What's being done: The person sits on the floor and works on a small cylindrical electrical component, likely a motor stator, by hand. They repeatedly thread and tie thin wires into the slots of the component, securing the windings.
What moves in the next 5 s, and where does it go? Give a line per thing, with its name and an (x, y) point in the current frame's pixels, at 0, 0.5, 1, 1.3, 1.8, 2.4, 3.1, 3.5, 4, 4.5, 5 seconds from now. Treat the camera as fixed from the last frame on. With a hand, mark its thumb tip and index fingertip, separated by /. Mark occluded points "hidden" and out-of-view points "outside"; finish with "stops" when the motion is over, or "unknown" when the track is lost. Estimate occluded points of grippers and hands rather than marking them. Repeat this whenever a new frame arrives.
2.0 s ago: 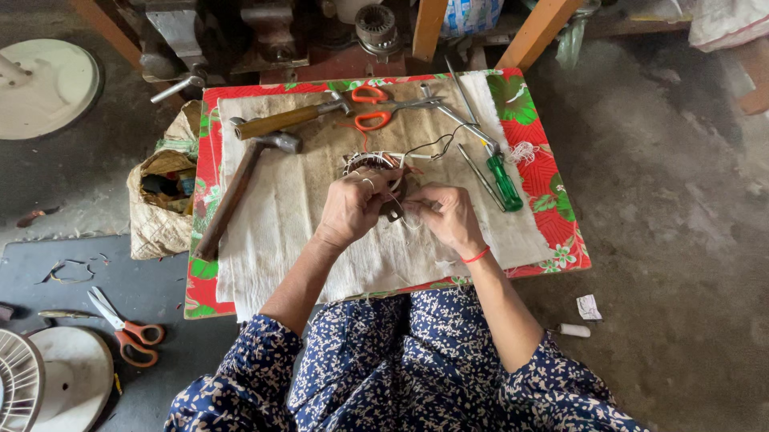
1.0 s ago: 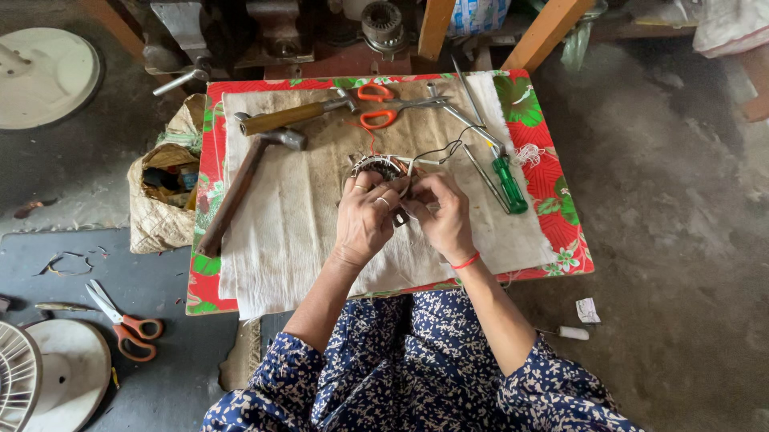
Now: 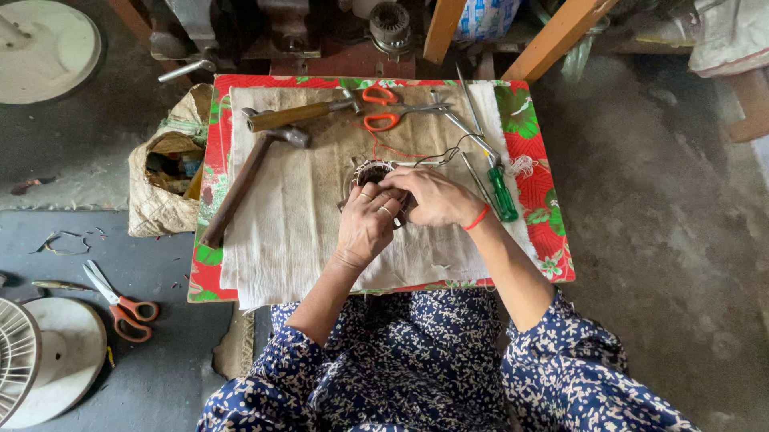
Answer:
white binding thread: (387, 185) (412, 182) (408, 216) (410, 217) (400, 211) (405, 214) (453, 220) (422, 224) (420, 223) (402, 199) (397, 196)
right hand: (411, 212)/(385, 185) (435, 168)/(429, 141) (412, 232)/(424, 190) (413, 230)/(422, 196) (398, 222)/(407, 197) (411, 221)/(407, 204) (530, 237)/(508, 249) (424, 204)/(422, 198) (406, 190)/(409, 190) (403, 191)/(405, 208) (398, 195)/(415, 199)

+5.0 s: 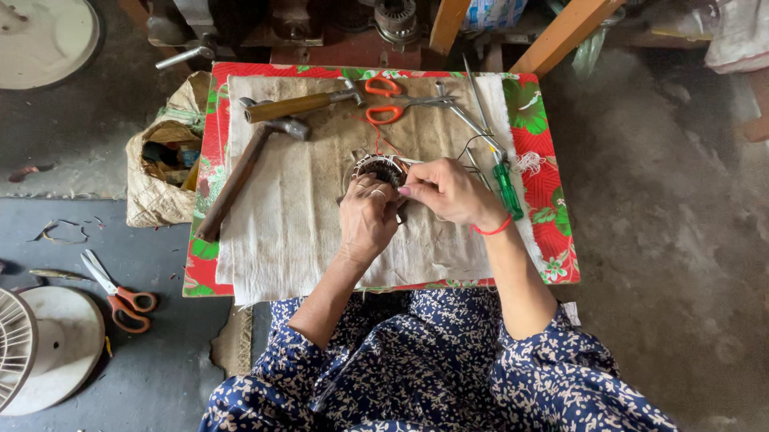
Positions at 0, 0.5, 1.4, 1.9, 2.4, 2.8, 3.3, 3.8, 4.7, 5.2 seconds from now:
white binding thread: (400, 192) (413, 192) (408, 188) (406, 186) (404, 183) (406, 185) (401, 194) (399, 191) (402, 211) (407, 189)
left hand: (397, 201)/(392, 201) (396, 200)/(390, 200) (398, 200)/(393, 201) (399, 200)/(396, 198) (410, 191)/(394, 186) (404, 196)/(397, 185) (400, 208)/(391, 192) (399, 201)/(387, 199) stops
right hand: (401, 191)/(419, 195) (440, 169)/(435, 187) (422, 188)/(416, 182) (425, 186)/(411, 178) (418, 184)/(412, 179) (413, 186)/(413, 180) (406, 191)/(407, 190) (411, 193)/(413, 187) (410, 213)/(416, 216) (412, 179)/(421, 177)

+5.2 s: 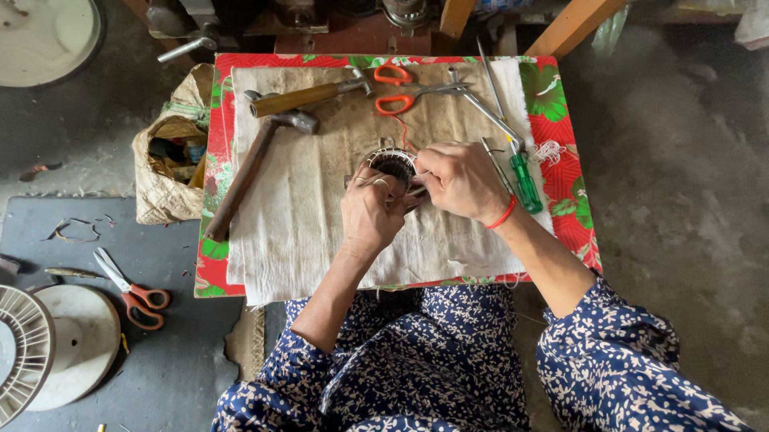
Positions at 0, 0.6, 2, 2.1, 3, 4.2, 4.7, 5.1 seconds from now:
white binding thread: (415, 185) (415, 205) (415, 189) (414, 186) (461, 224) (429, 172) (429, 172) (423, 176)
left hand: (407, 199)/(397, 195) (405, 199)/(399, 191) (404, 193)/(402, 194) (402, 195)/(404, 195) (404, 191)/(403, 194) (413, 170)/(403, 166) (414, 172)/(401, 169) (411, 179)/(400, 177)
right hand: (419, 175)/(429, 172) (426, 208)/(429, 212) (415, 179)/(421, 191) (418, 179)/(420, 190) (494, 227)/(500, 215) (436, 198)/(434, 203) (435, 189)/(434, 194) (427, 189)/(426, 190)

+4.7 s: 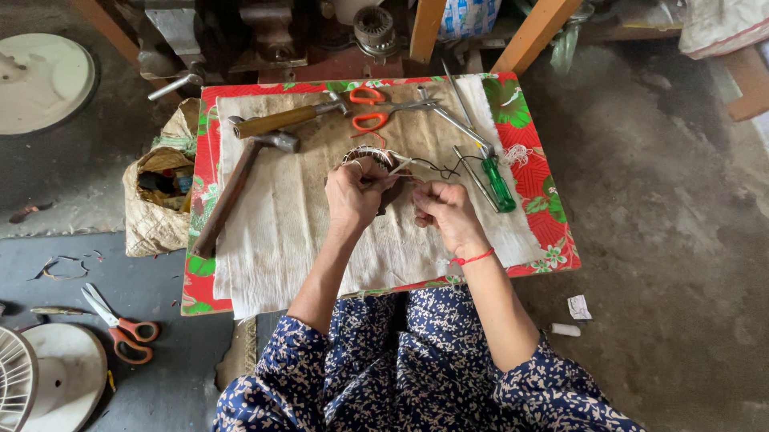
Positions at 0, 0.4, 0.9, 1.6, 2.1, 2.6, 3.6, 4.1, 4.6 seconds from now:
white binding thread: (408, 179) (404, 182) (388, 200) (406, 207) (400, 190) (412, 183) (404, 197) (392, 198) (392, 207)
left hand: (394, 178)/(382, 176) (392, 185)/(381, 184) (379, 201)/(380, 194) (385, 198)/(384, 197) (387, 198)/(382, 199) (389, 196)/(382, 198) (390, 195)/(382, 194) (380, 198)/(380, 195) (383, 197)/(378, 194)
right hand: (416, 195)/(415, 200) (409, 195)/(408, 197) (389, 207)/(390, 203) (386, 180)/(383, 191) (386, 176)/(377, 173) (438, 132)/(432, 130) (412, 189)/(412, 187) (401, 196)/(390, 189) (394, 229)/(396, 184)

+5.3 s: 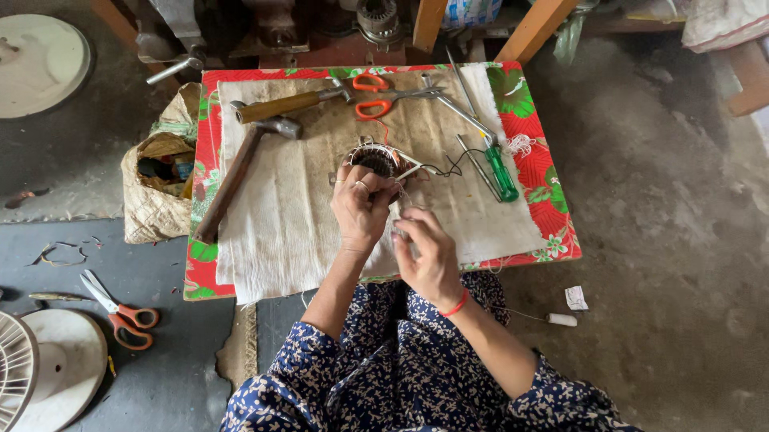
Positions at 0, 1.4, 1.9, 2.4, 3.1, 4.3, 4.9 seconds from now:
white binding thread: (400, 211) (458, 216) (405, 186) (402, 178) (403, 176) (397, 188) (402, 199)
right hand: (396, 233)/(397, 221) (497, 211)/(506, 204) (408, 181)/(406, 191) (407, 176)/(409, 176) (404, 176)/(412, 177) (405, 180)/(406, 191) (411, 199)/(413, 197)

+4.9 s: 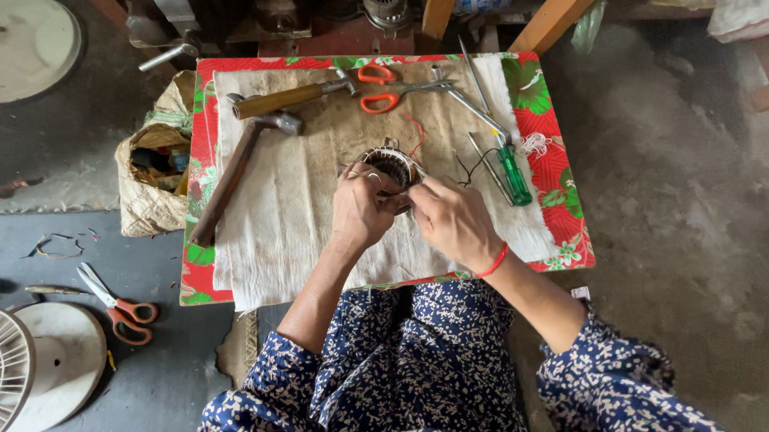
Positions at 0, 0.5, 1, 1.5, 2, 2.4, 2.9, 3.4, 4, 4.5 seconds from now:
white binding thread: (407, 203) (408, 190) (415, 199) (416, 184) (417, 206) (422, 189) (419, 186) stops
left hand: (400, 199)/(396, 191) (409, 202)/(394, 196) (409, 203)/(395, 193) (408, 201)/(395, 195) (405, 203)/(396, 194) (409, 201)/(396, 195) (407, 198)/(398, 194) (385, 173)/(388, 166) (393, 204)/(392, 194) (400, 222)/(344, 171)
right hand: (417, 203)/(419, 200) (424, 182)/(426, 181) (429, 203)/(431, 197) (421, 183)/(426, 174) (428, 208)/(435, 208) (428, 189)/(439, 187) (430, 185)/(434, 184) (419, 186)/(429, 186) stops

